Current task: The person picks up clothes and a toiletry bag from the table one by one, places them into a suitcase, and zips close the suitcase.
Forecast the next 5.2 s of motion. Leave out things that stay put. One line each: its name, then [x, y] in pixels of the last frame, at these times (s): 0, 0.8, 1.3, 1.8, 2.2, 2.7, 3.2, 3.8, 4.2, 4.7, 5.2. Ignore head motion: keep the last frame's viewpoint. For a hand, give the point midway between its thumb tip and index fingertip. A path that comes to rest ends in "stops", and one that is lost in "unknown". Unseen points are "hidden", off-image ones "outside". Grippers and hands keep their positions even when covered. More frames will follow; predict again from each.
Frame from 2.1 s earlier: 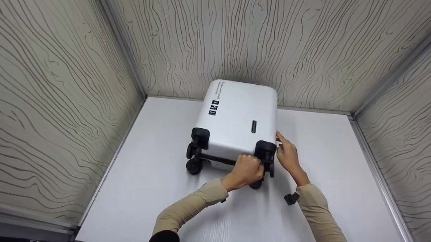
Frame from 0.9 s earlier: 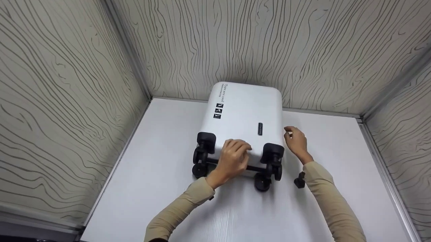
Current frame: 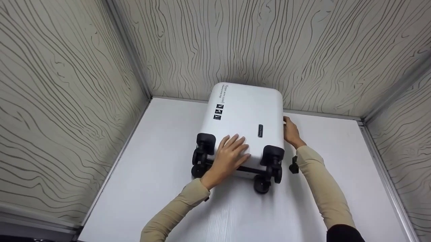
right hand: [286, 126] [286, 126] [288, 126] [289, 128] [292, 134] [290, 138] [290, 140] [291, 146] [291, 148] [291, 152] [292, 156]

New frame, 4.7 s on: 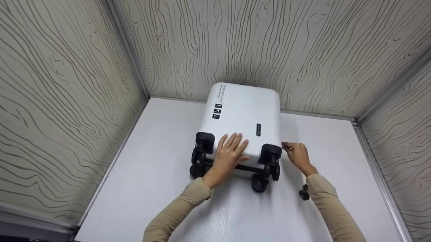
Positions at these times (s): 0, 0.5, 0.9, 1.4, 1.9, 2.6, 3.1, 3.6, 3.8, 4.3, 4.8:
right hand: [288, 151] [289, 155] [288, 159] [287, 163] [288, 166] [291, 167] [289, 166] [290, 166] [291, 167] [291, 175] [288, 181]

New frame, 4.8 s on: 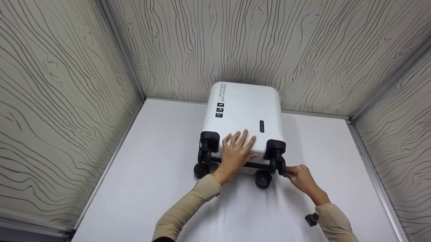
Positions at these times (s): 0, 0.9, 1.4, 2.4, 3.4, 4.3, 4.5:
right hand: [288, 179] [283, 184] [280, 187] [255, 184] [244, 183] stops

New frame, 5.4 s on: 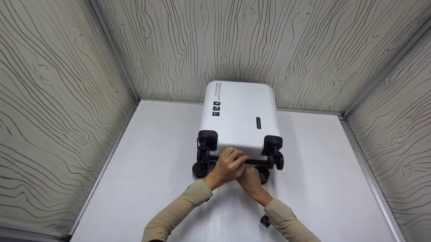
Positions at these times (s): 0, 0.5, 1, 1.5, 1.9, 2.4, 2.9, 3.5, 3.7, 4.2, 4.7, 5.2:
left hand: [250, 163] [237, 171] [233, 173] [237, 172] [235, 173] [236, 173] [236, 173] [235, 172] [235, 172] [234, 172] stops
right hand: [245, 181] [241, 180] [238, 180] [235, 180] [237, 181] [238, 180] [238, 170] [242, 150] stops

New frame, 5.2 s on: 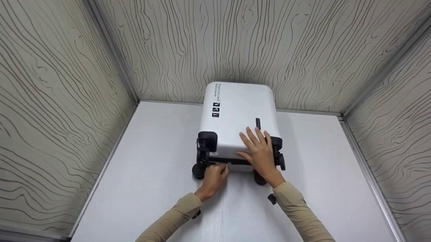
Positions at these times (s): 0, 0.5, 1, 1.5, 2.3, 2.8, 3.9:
left hand: [231, 175] [230, 175] [226, 174] [222, 175] [220, 172] [218, 173] [209, 174]

